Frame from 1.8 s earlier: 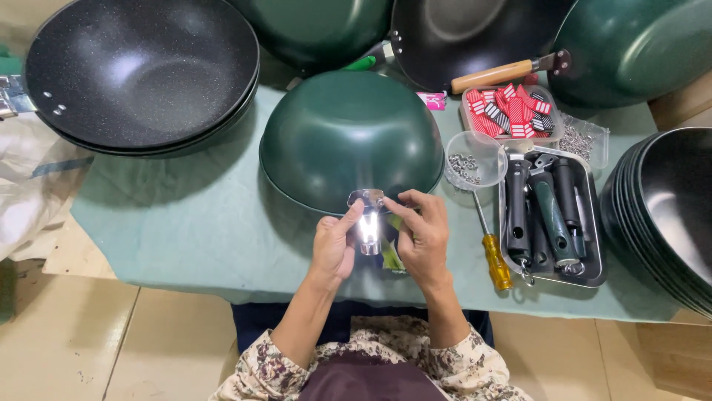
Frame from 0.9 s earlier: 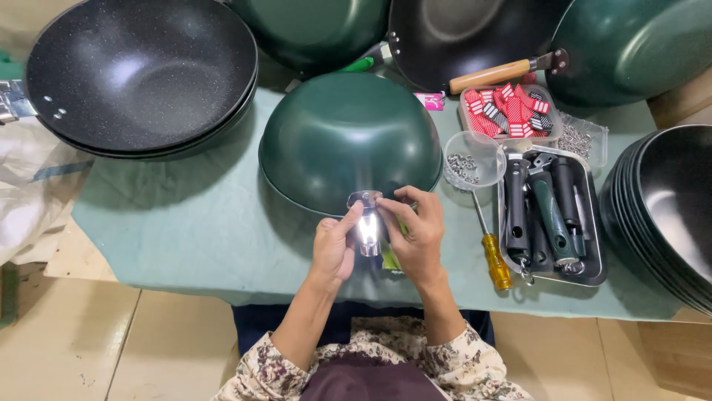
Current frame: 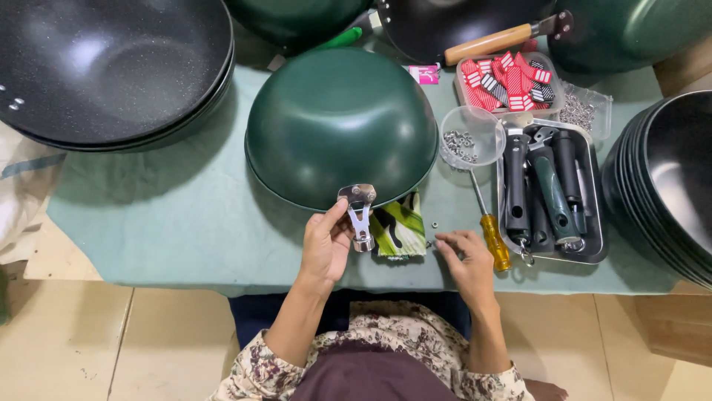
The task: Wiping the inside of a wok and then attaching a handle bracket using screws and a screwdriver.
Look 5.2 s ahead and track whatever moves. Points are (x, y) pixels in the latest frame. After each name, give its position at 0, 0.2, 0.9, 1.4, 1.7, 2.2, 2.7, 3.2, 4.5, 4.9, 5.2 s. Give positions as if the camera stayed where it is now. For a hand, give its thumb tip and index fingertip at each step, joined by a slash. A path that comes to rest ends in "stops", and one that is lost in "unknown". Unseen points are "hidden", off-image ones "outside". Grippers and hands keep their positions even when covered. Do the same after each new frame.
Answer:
shiny metal handle bracket: (359, 216) (357, 216) (365, 210) (364, 207) (359, 207) (359, 206) (353, 205) (356, 205) (372, 204) stops
green patterned cloth: (398, 228) (398, 228) (398, 228) (398, 228) (398, 228) (398, 228) (398, 228) (384, 228) (376, 244) stops
small metal screw: (429, 243) (448, 255) hidden hidden hidden hidden hidden hidden hidden hidden hidden
left hand: (349, 198)/(348, 212) (344, 200)/(337, 215) (343, 200)/(341, 197) (343, 197)/(338, 188) (341, 196)/(333, 187) (341, 193)/(337, 189) (334, 195)/(329, 200) (337, 197)/(333, 203) (349, 196)/(347, 202) (352, 197)/(353, 199) (353, 195)/(356, 197)
right hand: (439, 241)/(439, 235) (431, 243)/(433, 239) (423, 214)/(422, 212) (367, 189)/(370, 178) (362, 186)/(363, 180) (359, 191)/(360, 189) (420, 212)/(415, 202) (373, 255)/(368, 239) (406, 205)/(411, 196) (342, 194)/(347, 191) (345, 194)/(350, 191)

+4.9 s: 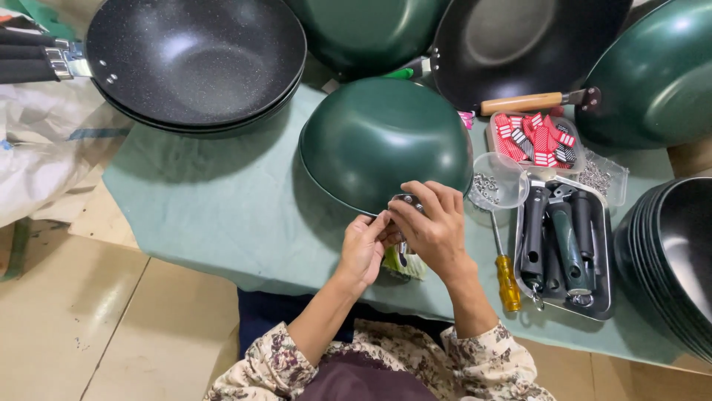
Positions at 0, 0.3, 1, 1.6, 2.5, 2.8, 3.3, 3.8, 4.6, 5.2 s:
right hand: (388, 206)/(393, 204) (391, 207)/(396, 205) (395, 206)/(392, 203) (395, 209)/(395, 203) (392, 205)/(399, 202) (390, 212)/(403, 193) (401, 202)/(399, 206) (400, 205)/(403, 205) (400, 210)/(395, 204) (400, 207)/(403, 202)

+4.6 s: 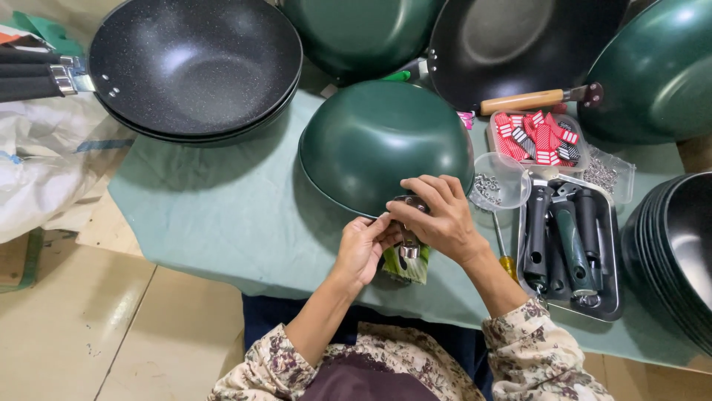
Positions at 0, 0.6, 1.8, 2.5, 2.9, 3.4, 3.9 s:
right hand: (394, 213)/(390, 206) (395, 210)/(398, 205) (403, 207)/(399, 208) (435, 202)/(402, 200) (430, 205)/(411, 222) (423, 204)/(402, 213) (394, 209)/(397, 206)

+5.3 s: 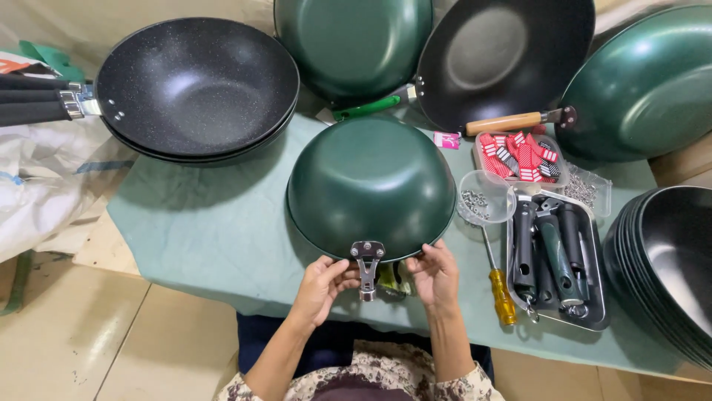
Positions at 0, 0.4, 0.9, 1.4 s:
dark green wok without a grip: (372, 188) (374, 190) (381, 203) (395, 212)
shiny metal handle bracket: (367, 268) (362, 274) (358, 277) (355, 281)
green patterned cloth: (392, 278) (392, 278) (448, 259) (497, 243)
left hand: (346, 262)/(348, 261) (315, 254)/(289, 216) (311, 232)/(322, 200) (307, 233)/(324, 197)
right hand: (425, 247)/(424, 233) (414, 265)/(422, 240) (396, 257)/(402, 237) (458, 265)/(471, 255)

